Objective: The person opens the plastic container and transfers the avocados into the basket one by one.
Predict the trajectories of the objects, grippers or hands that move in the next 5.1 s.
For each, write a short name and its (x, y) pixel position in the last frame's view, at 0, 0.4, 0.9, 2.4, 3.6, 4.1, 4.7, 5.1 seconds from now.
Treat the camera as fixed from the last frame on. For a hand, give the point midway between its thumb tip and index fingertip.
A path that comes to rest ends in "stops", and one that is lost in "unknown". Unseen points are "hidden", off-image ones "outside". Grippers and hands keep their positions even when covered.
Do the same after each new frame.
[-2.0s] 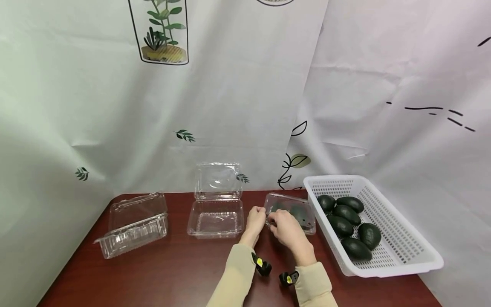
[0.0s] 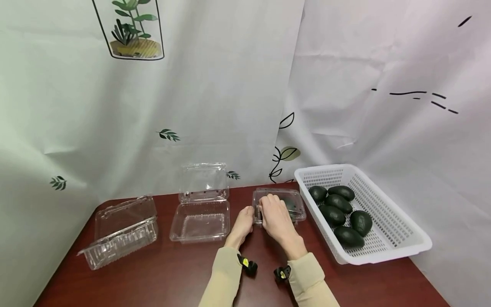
clear plastic clamshell container: (279, 206) (277, 206) (271, 208) (269, 201) (269, 195) (269, 199) stops
dark green avocado: (262, 209) (262, 209) (262, 209) (262, 209) (256, 212) (259, 201) (313, 165) (347, 179)
right hand: (257, 210) (256, 215) (279, 216) (280, 165) (256, 219) (259, 205) (315, 168) (348, 180)

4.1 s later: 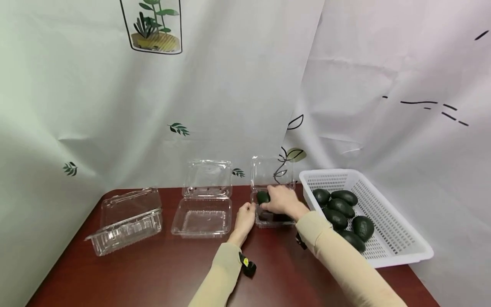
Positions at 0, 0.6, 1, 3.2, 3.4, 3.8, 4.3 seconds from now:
dark green avocado: (266, 199) (324, 166) (355, 182) (366, 220) stops
right hand: (264, 204) (322, 170) (353, 184) (355, 201) (344, 194) (301, 188) (276, 204)

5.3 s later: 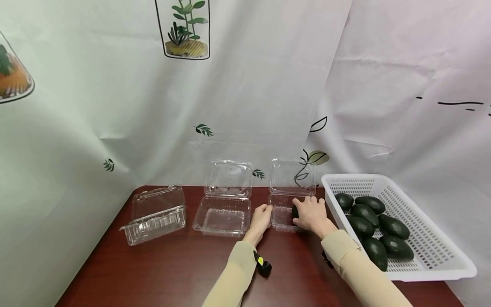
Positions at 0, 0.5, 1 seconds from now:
dark green avocado: (301, 213) (299, 208) (315, 191)
right hand: (292, 214) (290, 208) (306, 189)

